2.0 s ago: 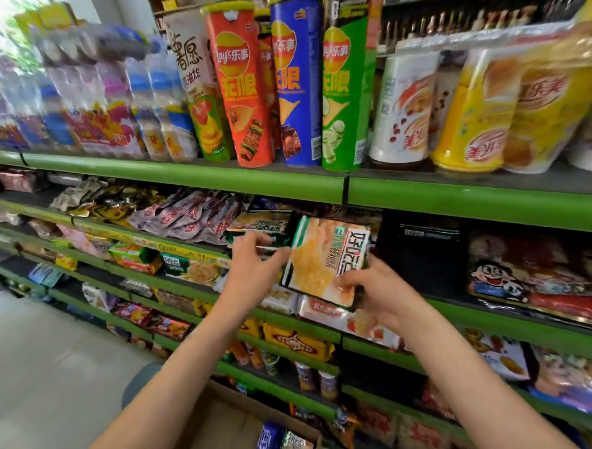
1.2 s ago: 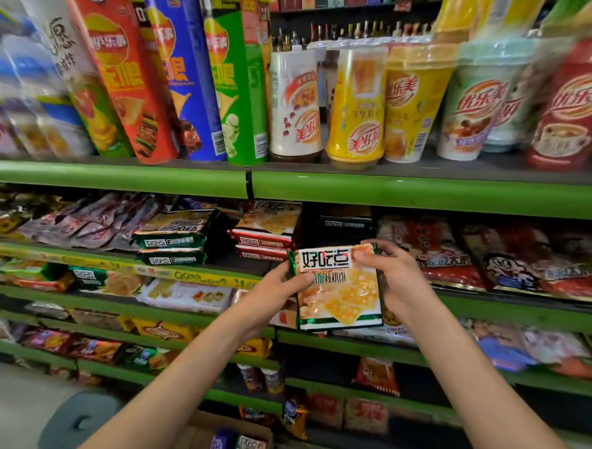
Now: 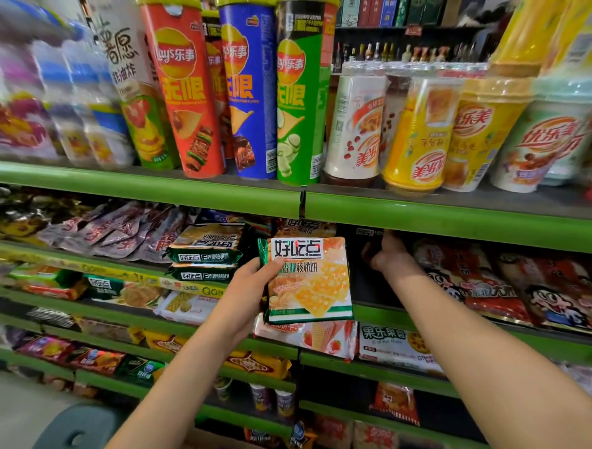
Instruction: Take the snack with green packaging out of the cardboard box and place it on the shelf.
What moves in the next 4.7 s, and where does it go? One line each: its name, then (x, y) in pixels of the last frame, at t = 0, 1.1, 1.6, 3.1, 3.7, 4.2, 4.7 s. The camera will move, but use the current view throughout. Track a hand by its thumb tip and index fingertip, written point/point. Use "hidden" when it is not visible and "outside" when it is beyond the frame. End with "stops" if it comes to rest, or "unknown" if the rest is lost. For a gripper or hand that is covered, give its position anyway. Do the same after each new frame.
green walnut biscuit pack: (307, 279) (328, 283) (328, 287) hidden hidden (299, 291) (331, 303)
green walnut biscuit pack: (375, 232) (421, 298) (423, 293) hidden hidden (417, 320) (411, 305)
left hand: (282, 259)/(290, 258) (300, 248)/(295, 252) (298, 253)/(292, 251) unknown
right hand: (376, 222)/(375, 229) (420, 334)/(411, 324) (422, 331)/(415, 319) unknown

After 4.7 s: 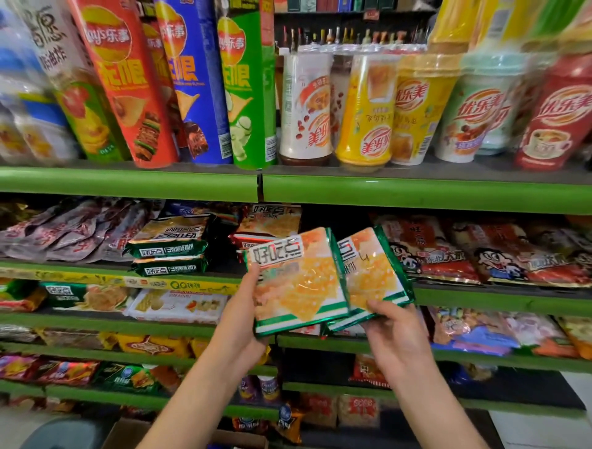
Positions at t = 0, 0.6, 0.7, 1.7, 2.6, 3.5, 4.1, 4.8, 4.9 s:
green walnut biscuit pack: (296, 280) (337, 291) (341, 279) (353, 265) (341, 250) (344, 227) (346, 222) (342, 211) (341, 211)
green walnut biscuit pack: (372, 276) (381, 280) (347, 235) (352, 220) (339, 221) (347, 256) (346, 248) (337, 226) (335, 224)
left hand: (263, 266)/(288, 276) (322, 273)/(297, 256) (327, 262)/(298, 240) (333, 228)/(312, 206) (324, 250)/(303, 227) (336, 256)/(336, 226) (326, 242)/(340, 218) (325, 226)/(336, 194) (325, 223)/(332, 193)
right hand: (362, 305)/(369, 279) (361, 303)/(372, 264) (359, 295)/(378, 246) (359, 246)/(382, 215) (351, 261)/(350, 235) (358, 262)/(356, 224) (364, 248)/(361, 220) (352, 223)/(353, 203) (351, 221)/(356, 204)

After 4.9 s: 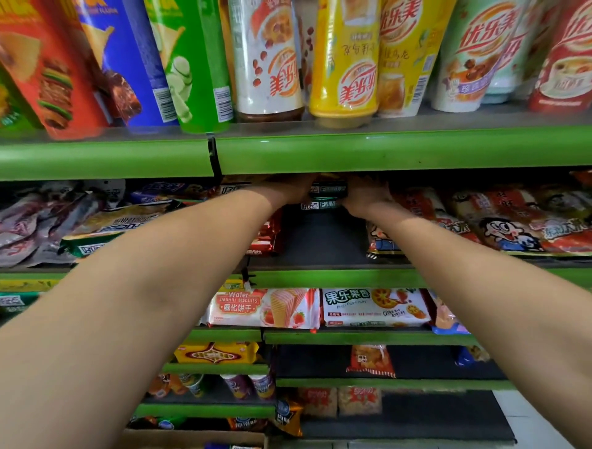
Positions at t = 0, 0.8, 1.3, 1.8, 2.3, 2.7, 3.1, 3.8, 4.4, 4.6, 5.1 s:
green walnut biscuit pack: (116, 225) (116, 225) (116, 225) (116, 225) (107, 223) (90, 254) (94, 280) (114, 338) (104, 290) (97, 302) (30, 295)
green walnut biscuit pack: (110, 268) (110, 268) (110, 268) (110, 268) (114, 267) (101, 295) (103, 327) (108, 357) (121, 299) (154, 292) (159, 275)
left hand: (308, 203)/(315, 168) (258, 188)/(240, 185) (227, 203)/(227, 211) (145, 208)/(157, 204) (102, 235)/(114, 242) (96, 275)/(106, 259) (91, 269)/(77, 245) (120, 339)/(139, 283) (92, 312)/(121, 289) (94, 318)/(126, 305) (15, 301)/(56, 289)
right hand: (337, 199)/(342, 179) (330, 194)/(344, 177) (259, 243)/(273, 205) (207, 238)/(208, 206) (140, 213)/(173, 219) (159, 250)/(157, 241) (131, 293)/(151, 246) (105, 304)/(104, 241) (155, 283)/(159, 276) (155, 290)/(164, 277) (192, 248)/(215, 242)

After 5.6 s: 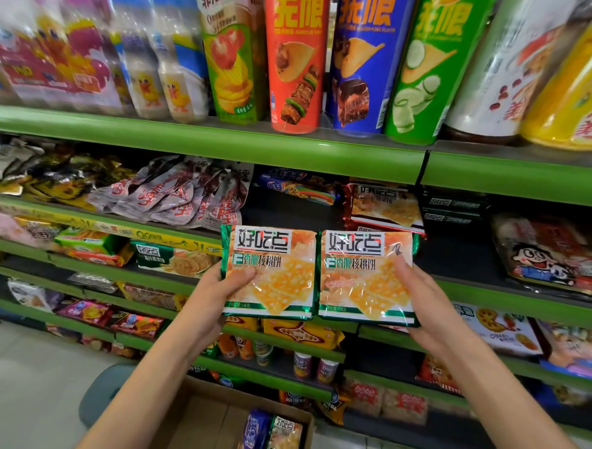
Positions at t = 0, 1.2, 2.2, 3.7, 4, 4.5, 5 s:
green walnut biscuit pack: (270, 272) (257, 268) (390, 285) (480, 184) (467, 180) (460, 177) (458, 179)
green walnut biscuit pack: (367, 276) (416, 276) (441, 300) (474, 200) (463, 191) (456, 185) (455, 184)
left hand: (256, 271)/(259, 261) (307, 283)/(327, 274) (355, 260)/(349, 255) (475, 192)/(447, 177) (461, 186)/(439, 172) (450, 177)/(428, 164) (445, 183)/(429, 165)
right hand: (406, 252)/(382, 247) (362, 299)/(331, 288) (456, 278)/(458, 243) (476, 209)/(489, 199) (469, 195)/(491, 188) (486, 174)/(487, 175) (477, 184)/(483, 177)

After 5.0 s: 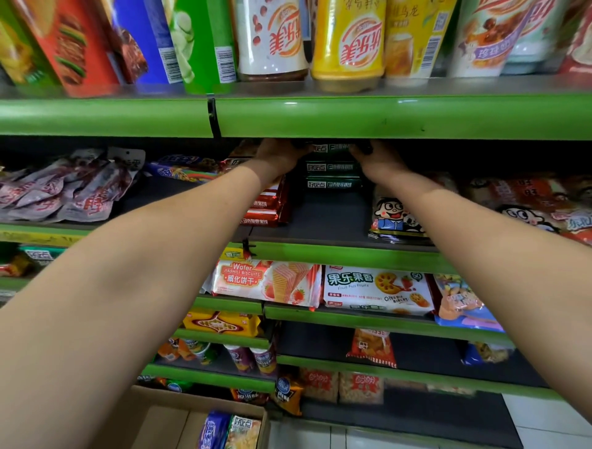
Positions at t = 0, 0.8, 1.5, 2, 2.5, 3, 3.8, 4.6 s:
green walnut biscuit pack: (243, 434) (243, 434) (243, 434) (243, 434) (243, 434) (246, 440) (147, 436) (56, 354)
green walnut biscuit pack: hidden hidden hidden hidden hidden (229, 430) (133, 412) (41, 418)
left hand: (311, 146)/(300, 131) (275, 212)/(284, 210) (113, 365)/(108, 365) outside outside (240, 442)/(244, 440) (112, 437)/(128, 436) outside/(27, 383)
right hand: (349, 145)/(363, 139) (336, 165)/(339, 155) (172, 314)/(164, 315) (150, 421)/(144, 424) (227, 432)/(226, 427) (233, 430)/(241, 433) (132, 428)/(147, 417) (61, 357)/(106, 318)

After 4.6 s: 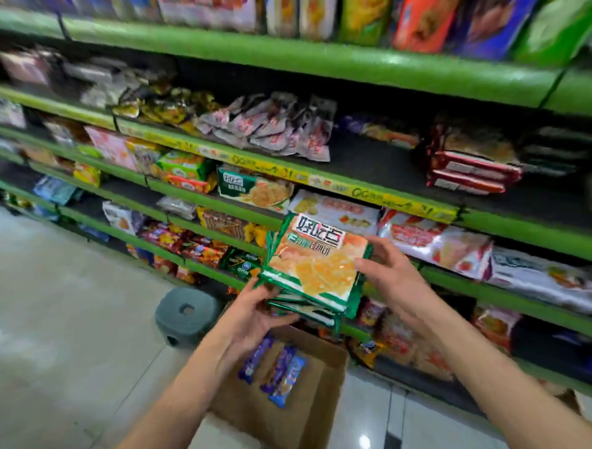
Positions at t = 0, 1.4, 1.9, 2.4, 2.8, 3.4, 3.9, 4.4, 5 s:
green walnut biscuit pack: (316, 261) outside outside outside outside (569, 186) (560, 179) outside outside
green walnut biscuit pack: (305, 304) (472, 239) (447, 227) (441, 224) (437, 222) (438, 227) (450, 229) (493, 234) (520, 252)
green walnut biscuit pack: (303, 317) (475, 281) (448, 266) (445, 264) (442, 261) (441, 266) (451, 268) (480, 270) (450, 231)
left hand: (279, 297)/(285, 276) (457, 268)/(434, 237) (430, 248)/(402, 220) (419, 244)/(405, 218) (415, 242)/(400, 215) (416, 247)/(405, 218) (433, 250)/(402, 221) (477, 263)/(435, 221) (475, 236)/(452, 231)
right hand: (353, 264)/(355, 244) outside outside outside outside (585, 202)/outside (543, 202)/(546, 186) (537, 241)/(511, 237) (559, 261)/(553, 263)

